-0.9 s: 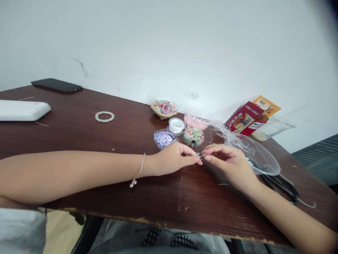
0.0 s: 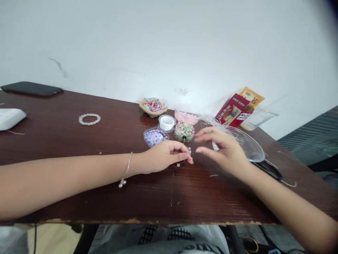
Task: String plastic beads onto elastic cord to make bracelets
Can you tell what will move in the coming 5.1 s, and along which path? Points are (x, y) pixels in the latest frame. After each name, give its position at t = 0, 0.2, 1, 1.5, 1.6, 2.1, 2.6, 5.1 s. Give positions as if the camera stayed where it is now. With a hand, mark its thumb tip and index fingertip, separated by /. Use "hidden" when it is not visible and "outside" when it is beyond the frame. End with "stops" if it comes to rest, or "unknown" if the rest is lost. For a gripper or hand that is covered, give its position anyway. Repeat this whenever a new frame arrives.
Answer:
white and purple bead strand on elastic cord: (181, 161) (181, 158) (186, 153) (184, 154) (184, 154) (183, 154) (183, 155) (171, 158)
white plastic bead: hidden hidden (204, 149) (193, 152) (193, 152) (192, 152) (192, 152) hidden
left hand: (192, 155)/(192, 161) (188, 144)/(188, 149) (192, 154)/(190, 160) (192, 156)/(191, 162) (192, 156)/(191, 163) (192, 156)/(191, 163) (192, 157)/(190, 164) (192, 136)/(191, 140)
right hand: (201, 148)/(199, 141) (224, 142)/(221, 140) (208, 150)/(203, 145) (195, 154)/(194, 150) stops

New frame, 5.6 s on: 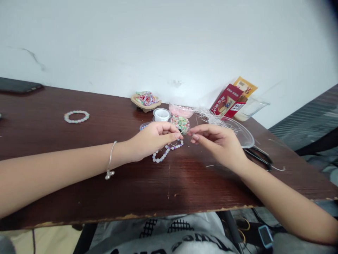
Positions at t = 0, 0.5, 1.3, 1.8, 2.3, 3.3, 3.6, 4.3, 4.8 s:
white and purple bead strand on elastic cord: (166, 152) (164, 157) (164, 158) (166, 155) (169, 155) (165, 168) (166, 168) (166, 169) (167, 160)
purple plastic bead: (190, 133) (190, 140) (185, 146) hidden hidden hidden hidden hidden hidden
left hand: (185, 139)/(182, 143) (185, 145)/(180, 149) (184, 148)/(180, 152) (185, 141)/(183, 145) (189, 133)/(185, 137) (186, 150)/(184, 153) (186, 151)/(184, 155) (187, 151)/(190, 151) (181, 133)/(179, 138)
right hand: (195, 138)/(192, 132) (189, 143)/(191, 139) (185, 151)/(187, 146) (197, 135)/(196, 132) (220, 137)/(222, 137) (191, 150)/(191, 146) (190, 151)/(191, 146) (188, 152)/(188, 152) (222, 136)/(219, 134)

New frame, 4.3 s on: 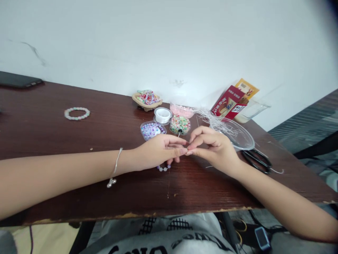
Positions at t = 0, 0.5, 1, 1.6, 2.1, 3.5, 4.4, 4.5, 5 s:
white and purple bead strand on elastic cord: (165, 168) (167, 159) (166, 156) (164, 164) (163, 164) (169, 163) stops
white plastic bead: hidden hidden hidden (189, 145) (186, 147) (182, 152) (189, 150) stops
left hand: (187, 150)/(189, 150) (182, 133)/(180, 138) (181, 134)/(179, 140) (183, 146)/(181, 131) (182, 148)/(180, 133) (185, 152)/(183, 139) stops
right hand: (188, 152)/(188, 152) (222, 137)/(219, 135) (224, 121)/(219, 119) (187, 152)/(190, 146) (185, 152)/(190, 149) (182, 160)/(183, 157) (184, 156)/(188, 151) stops

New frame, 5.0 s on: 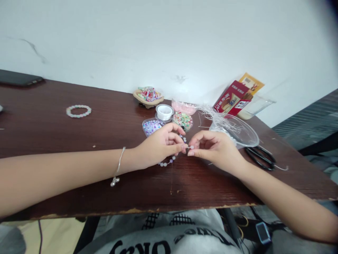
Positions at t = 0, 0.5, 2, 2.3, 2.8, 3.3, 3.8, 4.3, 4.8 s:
white and purple bead strand on elastic cord: (171, 161) (171, 161) (180, 141) (193, 134) (196, 133) (191, 133) (190, 130) stops
left hand: (189, 147)/(183, 137) (189, 145)/(188, 144) (212, 53)/(209, 60) (233, 33)/(225, 51) (227, 62)/(222, 71) (196, 104)/(195, 111) (194, 113)/(187, 112) (194, 120)/(190, 121) (203, 113)/(199, 114)
right hand: (187, 154)/(191, 148) (186, 153)/(190, 154) (188, 107)/(190, 113) (195, 100)/(194, 108) (205, 91)/(203, 99) (196, 95)/(197, 102) (196, 94)/(197, 103) (196, 97)/(195, 106) (201, 91)/(199, 91)

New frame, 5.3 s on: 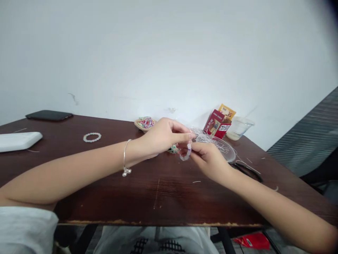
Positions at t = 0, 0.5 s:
left hand: (197, 135)/(195, 142) (199, 146)/(196, 152)
right hand: (186, 152)/(180, 157) (179, 149)/(180, 153)

